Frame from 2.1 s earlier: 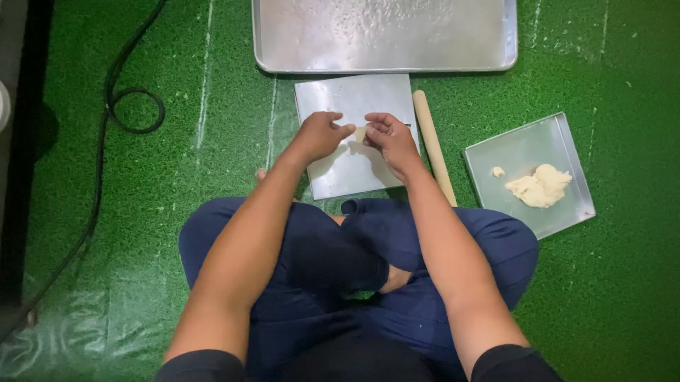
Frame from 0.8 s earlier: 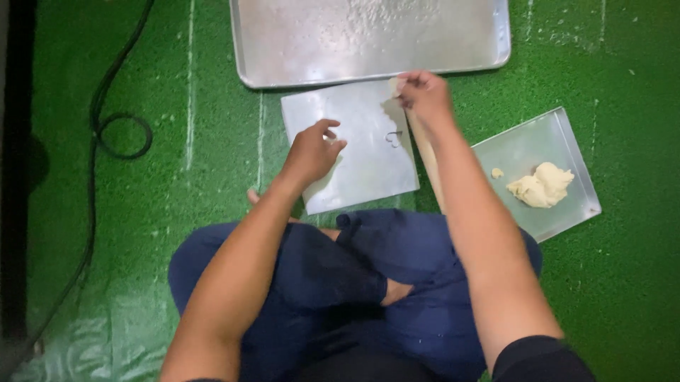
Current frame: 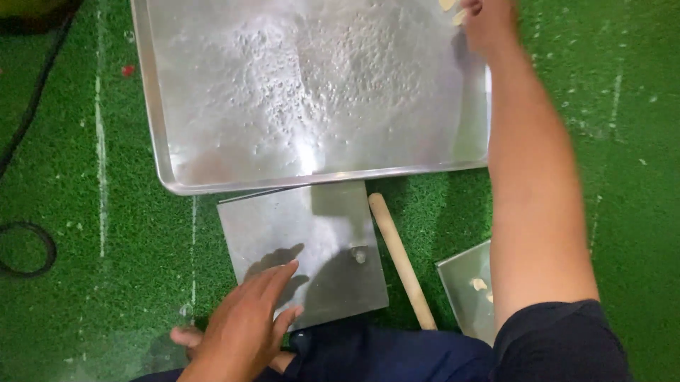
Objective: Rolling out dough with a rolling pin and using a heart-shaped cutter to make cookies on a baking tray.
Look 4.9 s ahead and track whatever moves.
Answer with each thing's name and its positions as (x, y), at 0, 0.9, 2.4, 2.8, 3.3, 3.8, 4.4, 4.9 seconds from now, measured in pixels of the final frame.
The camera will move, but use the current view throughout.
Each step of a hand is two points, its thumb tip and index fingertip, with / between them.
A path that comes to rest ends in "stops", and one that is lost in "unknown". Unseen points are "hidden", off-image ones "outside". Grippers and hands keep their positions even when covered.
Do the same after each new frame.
heart-shaped dough cookie: (460, 16) hidden (500, 132) stops
small piece of dough: (478, 284) (478, 284) (478, 284) (478, 284) (485, 273) (389, 328) (356, 360) (357, 348)
flat square metal board: (305, 255) (305, 255) (305, 272) (308, 368) stops
left hand: (291, 316)/(293, 264) (301, 309)/(300, 257) (287, 266)/(238, 227) (292, 286)/(242, 242) (285, 339)/(244, 281) (367, 351)/(359, 306) (348, 343)/(354, 330) (346, 329)/(354, 322)
right hand: (477, 13)/(467, 8) (458, 28)/(451, 9) (443, 200)/(446, 187) (537, 222)/(539, 216) (479, 245)/(487, 242) (384, 278)/(385, 272) (353, 290)/(349, 291) (357, 292)/(342, 290)

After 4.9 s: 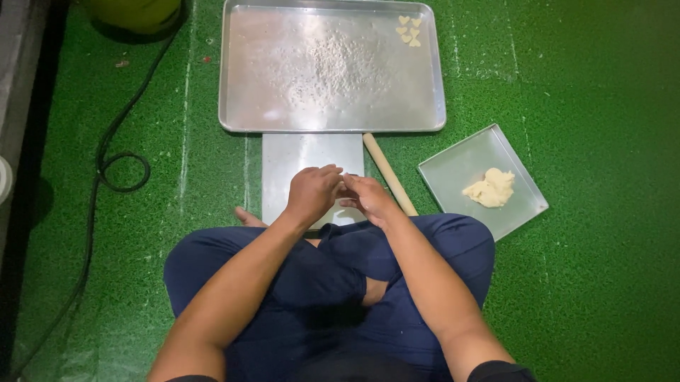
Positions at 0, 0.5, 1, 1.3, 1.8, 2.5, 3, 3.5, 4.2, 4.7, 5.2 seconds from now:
small piece of dough: (344, 179) (345, 179) (346, 180) (321, 172) (317, 179) (313, 186) stops
left hand: (337, 183)/(343, 177) (338, 178)/(343, 171) (339, 185)/(347, 173) (322, 175)/(324, 171) (297, 180)/(301, 172) (291, 167)/(288, 153) (291, 173)/(291, 163) (294, 192)/(287, 183) (288, 191)/(288, 186) stops
right hand: (345, 173)/(335, 183) (339, 180)/(333, 182) (352, 171)/(344, 164) (337, 179)/(339, 174) (460, 156)/(468, 144) (471, 179)/(475, 181) (462, 181)/(467, 181) (468, 178)/(471, 178) (459, 188)/(461, 190) (449, 192)/(452, 195) (439, 194)/(440, 194)

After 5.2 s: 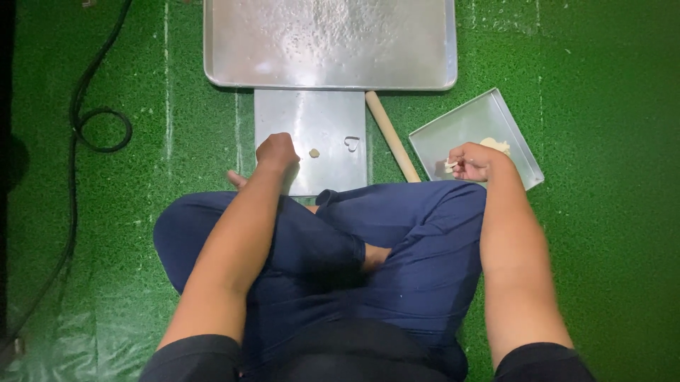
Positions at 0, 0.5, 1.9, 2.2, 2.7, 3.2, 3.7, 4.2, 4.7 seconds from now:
small piece of dough: (313, 153) (313, 153) (343, 155) (347, 149) (345, 148) (349, 152) (316, 131) (327, 140) (312, 147)
small pinch of dough: (450, 167) (360, 140) hidden hidden hidden hidden hidden hidden hidden
left hand: (287, 158)/(287, 155) (299, 151)/(302, 143) (339, 162)/(338, 149) (345, 154)/(350, 139) (342, 152)/(347, 140) (350, 163)/(352, 140) (321, 136)/(316, 130) (333, 146)/(330, 140) (318, 150)/(312, 144)
right hand: (447, 164)/(447, 164) (364, 141)/(362, 132) (349, 149)/(345, 152) (348, 147)/(339, 153) (366, 136)/(340, 155) (350, 145)/(345, 160) (366, 132)/(363, 130) (347, 149)/(347, 140) (355, 160)/(359, 140)

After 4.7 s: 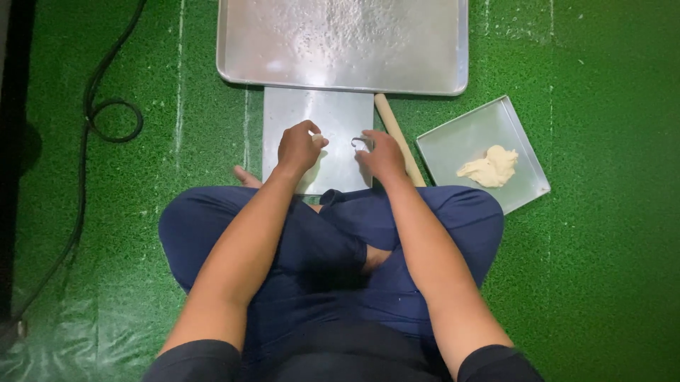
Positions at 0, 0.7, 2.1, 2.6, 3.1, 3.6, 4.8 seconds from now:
wooden rolling pin: (401, 141) (401, 141) (384, 123) (365, 124) (367, 128) (370, 128) (345, 152)
heart-shaped metal cutter: (360, 144) (442, 131) (449, 158) stops
small piece of dough: (317, 138) (309, 141) (324, 144) (324, 144) (324, 144) (338, 149) (330, 128)
left hand: (322, 142)/(317, 135) (309, 145)/(308, 136) (289, 153)/(277, 136) (317, 159)/(308, 151) (314, 149)/(307, 141) (331, 153)/(337, 142) (305, 153)/(304, 148)
right hand: (360, 154)/(365, 134) (430, 134)/(449, 126) (392, 140)/(395, 122) (374, 138)/(373, 119) (372, 141)/(371, 123) (373, 142)/(373, 121) (351, 165)/(353, 150)

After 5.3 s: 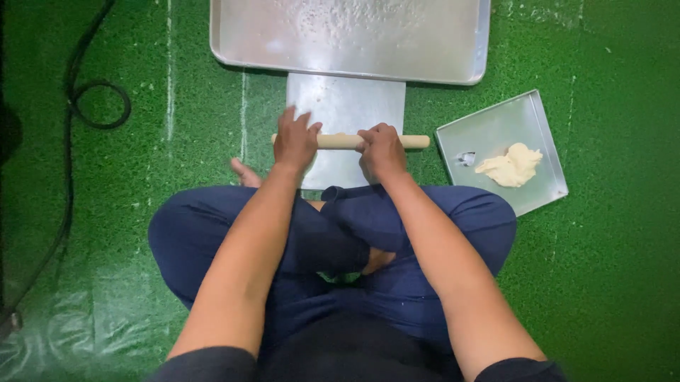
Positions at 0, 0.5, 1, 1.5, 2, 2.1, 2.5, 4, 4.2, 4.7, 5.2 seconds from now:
small square metal pan: (501, 155) (501, 155) (501, 155) (501, 155) (501, 155) (501, 155) (501, 155) (501, 155) (501, 155) (508, 144) (516, 147)
large lump of dough: (511, 167) (511, 167) (511, 167) (511, 167) (511, 167) (511, 167) (511, 167) (511, 167) (511, 167) (521, 155) (524, 155)
left hand: (320, 126)/(307, 117) (331, 108)/(304, 84) (328, 101)/(302, 72) (335, 114)/(300, 86) (339, 121)/(301, 92) (339, 120)/(300, 91) (337, 115)/(301, 90) (328, 109)/(301, 88) (329, 109)/(302, 90) (330, 108)/(302, 88) (328, 115)/(304, 95)
right hand: (364, 146)/(361, 138) (363, 117)/(361, 121) (363, 103)/(367, 128) (361, 114)/(366, 132) (362, 116)/(367, 131) (363, 117)/(368, 131) (364, 116)/(368, 130) (365, 109)/(368, 124) (361, 110)/(366, 125) (447, 141)/(459, 140) (396, 101)/(396, 107)

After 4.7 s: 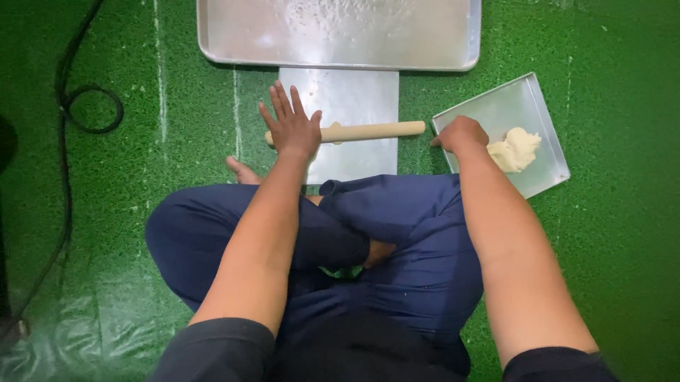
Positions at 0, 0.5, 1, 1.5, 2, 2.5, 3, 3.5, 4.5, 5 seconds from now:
wooden rolling pin: (345, 133) (348, 137) (346, 137) (347, 137) (346, 135) (347, 131) (345, 127) (346, 126) (345, 123) (349, 117)
left hand: (320, 109)/(292, 89) (319, 116)/(294, 96) (319, 118)/(293, 98) (319, 120)/(289, 98) (320, 110)/(291, 84) (315, 95)/(286, 67) (318, 101)/(290, 77) (319, 98)/(292, 73) (322, 101)/(291, 77) (303, 68)/(264, 54)
right hand: (441, 137)/(454, 135) (386, 99)/(387, 105) (359, 105)/(360, 123) (359, 111)/(360, 127) (360, 93)/(359, 112) (355, 82)/(359, 97) (356, 90)/(357, 112) (358, 88)/(357, 108) (351, 91)/(354, 113) (351, 128)/(349, 114)

